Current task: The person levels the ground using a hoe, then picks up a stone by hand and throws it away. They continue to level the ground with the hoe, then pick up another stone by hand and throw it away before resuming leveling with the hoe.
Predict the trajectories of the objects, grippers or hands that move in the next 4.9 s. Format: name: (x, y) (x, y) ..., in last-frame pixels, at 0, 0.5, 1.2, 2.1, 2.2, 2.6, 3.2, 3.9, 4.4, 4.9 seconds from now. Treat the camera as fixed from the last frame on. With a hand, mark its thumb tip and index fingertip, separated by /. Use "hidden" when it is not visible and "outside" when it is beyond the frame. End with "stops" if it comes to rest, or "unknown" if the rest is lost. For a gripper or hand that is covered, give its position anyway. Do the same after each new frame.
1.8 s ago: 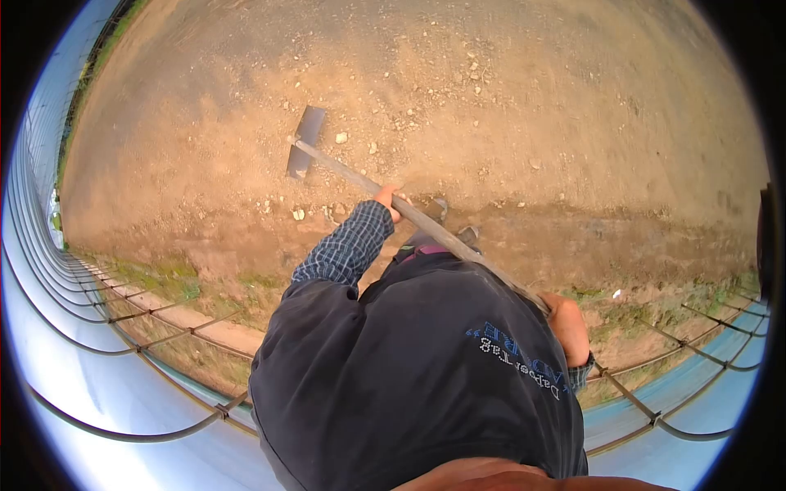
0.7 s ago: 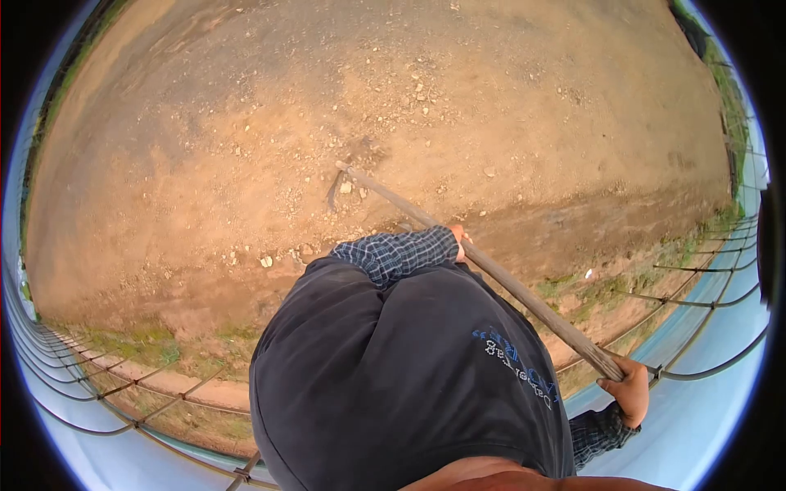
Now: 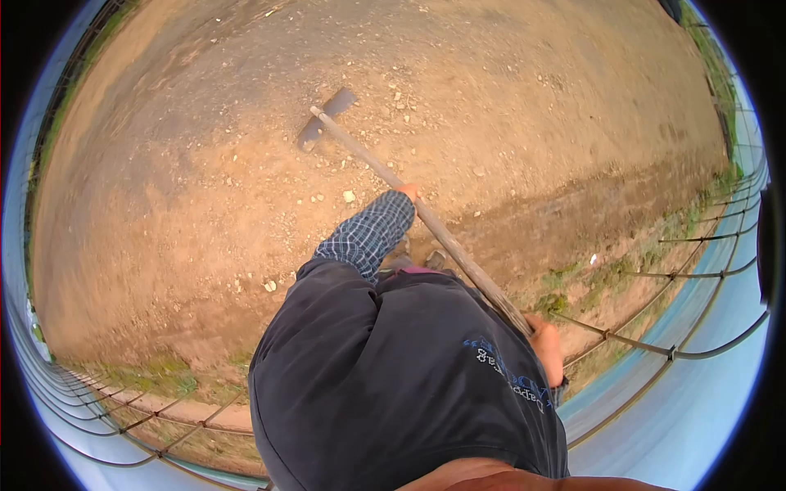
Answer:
wooden-handled hoe: (395, 183) (434, 189) (539, 184) (489, 188) (470, 181) (433, 187) (533, 215) (532, 211) (540, 203) (610, 204)
left hand: (415, 190)/(414, 192) (455, 199)/(454, 200) (547, 206)/(547, 207) (501, 195)/(506, 198) (475, 186)/(478, 191) (435, 185)/(441, 191) (539, 201)/(541, 204) (542, 208)/(541, 210) (532, 204)/(534, 207) (601, 209)/(601, 210)
right hand: (514, 334)/(521, 320) (552, 350)/(559, 336) (644, 309)/(644, 299) (635, 278)/(634, 269) (614, 267)/(611, 258) (589, 251)/(584, 243) (676, 244)/(674, 233) (682, 270)/(680, 255) (668, 281)/(667, 267) (699, 263)/(699, 252)

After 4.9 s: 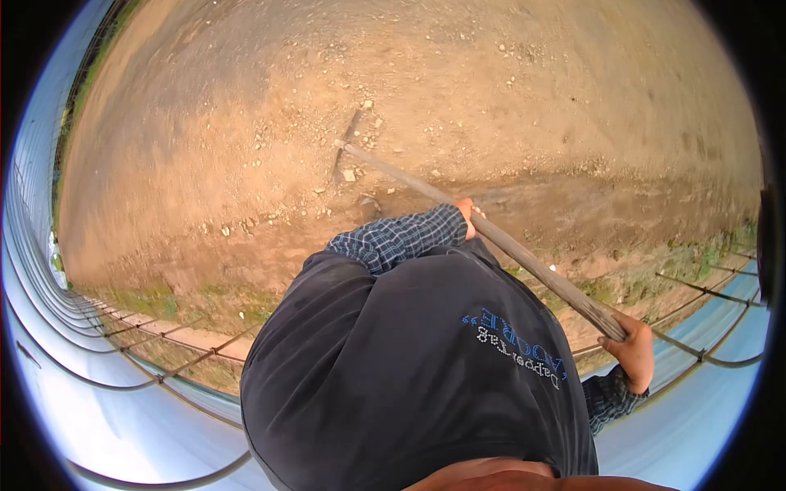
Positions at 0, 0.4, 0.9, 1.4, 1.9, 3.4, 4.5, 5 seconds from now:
wooden-handled hoe: (437, 195) (431, 170) (446, 146) (446, 99) (487, 165) (554, 170) (626, 167) (635, 113)
left hand: (470, 204)/(469, 204) (456, 176)/(456, 178) (476, 168)/(475, 169) (466, 123)/(466, 126) (513, 195)/(514, 197) (557, 181)/(555, 181) (624, 185)/(622, 185) (619, 123)/(619, 126)
right hand: (605, 342)/(613, 323) (601, 310)/(607, 286) (591, 314)/(599, 298) (544, 287)/(551, 273) (595, 385)/(604, 369) (693, 284)/(694, 268) (718, 287)/(719, 275) (697, 240)/(695, 236)

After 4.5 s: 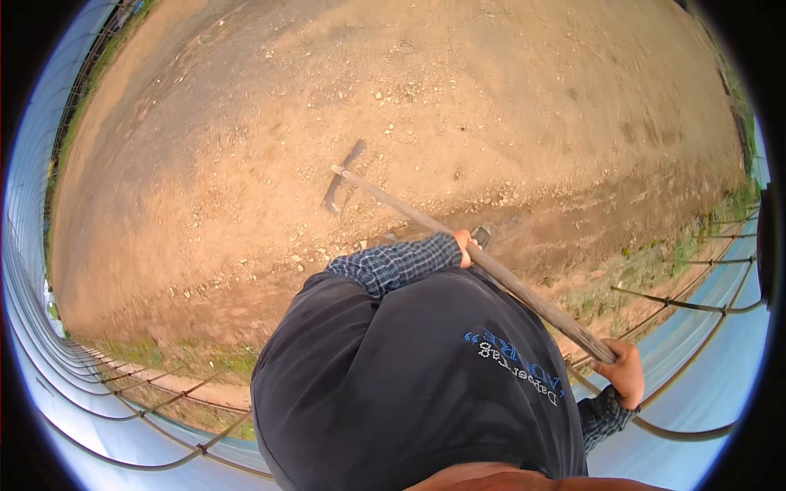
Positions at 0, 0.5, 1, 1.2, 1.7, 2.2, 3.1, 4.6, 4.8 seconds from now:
wooden-handled hoe: (434, 226) (460, 147) (477, 153) (494, 185) (471, 109) (527, 194) (537, 188) (495, 75) (500, 102)
left hand: (469, 235)/(468, 235) (467, 158)/(466, 162) (492, 180)/(494, 186) (505, 210)/(506, 215) (479, 128)/(480, 141) (546, 233)/(545, 233) (541, 197)/(540, 198) (499, 93)/(501, 102) (511, 128)/(511, 136)
right hand: (594, 366)/(600, 346) (580, 289)/(583, 281) (590, 310)/(590, 306) (609, 351)/(609, 342) (552, 270)/(555, 261) (606, 400)/(609, 393) (660, 299)/(659, 290) (586, 196)/(584, 193) (604, 234)/(598, 228)

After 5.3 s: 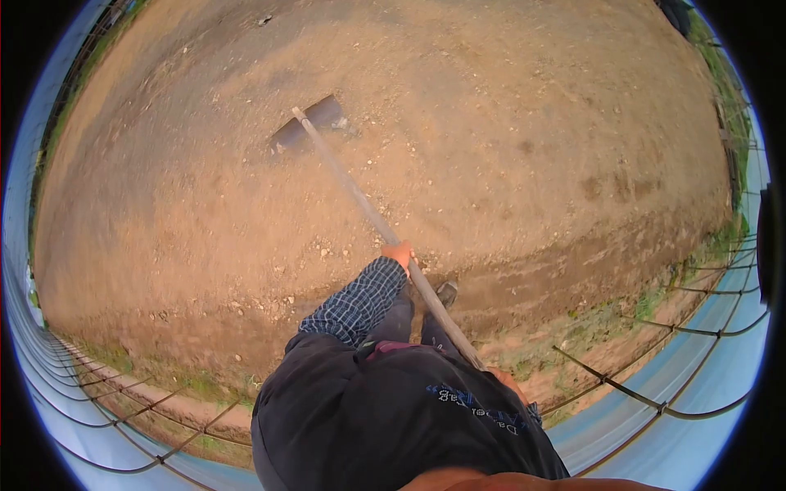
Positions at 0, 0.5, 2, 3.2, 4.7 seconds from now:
wooden-handled hoe: (379, 225) (413, 282) (393, 320) (386, 285) (430, 288)
gray stone: (340, 124) (340, 124) (377, 165) (264, 55) hidden
left hand: (409, 245)/(408, 250) (467, 322)/(466, 323) (376, 178)/(367, 171) (279, 68)/(261, 74) (478, 292)/(478, 294)
right hand: (479, 385)/(476, 375) (541, 437)/(541, 432) (558, 343)/(560, 340) (547, 360)/(552, 360) (613, 411)/(618, 403)

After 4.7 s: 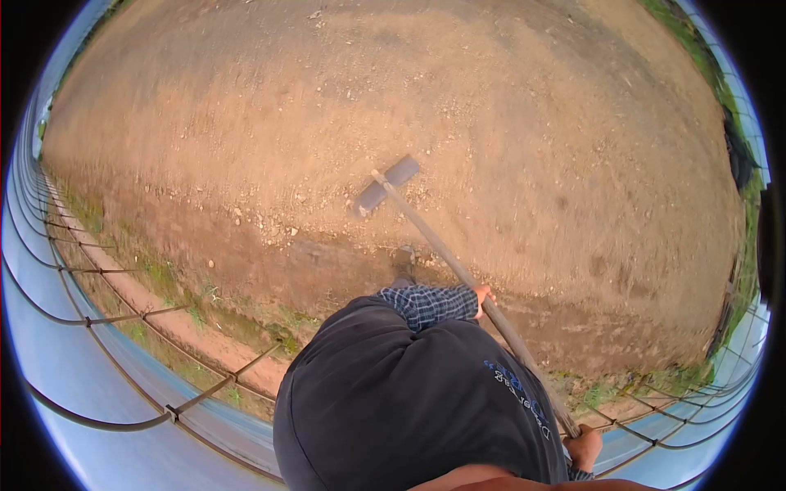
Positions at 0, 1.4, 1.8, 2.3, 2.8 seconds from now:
wooden-handled hoe: (453, 264) (433, 286) (415, 272) (330, 240) (386, 264)
left hand: (488, 289)/(487, 291) (455, 282)/(456, 285) (445, 270)/(445, 274) (320, 223)/(325, 228) (416, 261)/(417, 264)
right hand: (569, 439)/(575, 434) (570, 383)/(577, 379) (566, 365)/(571, 358) (444, 310)/(453, 299) (555, 358)/(560, 347)

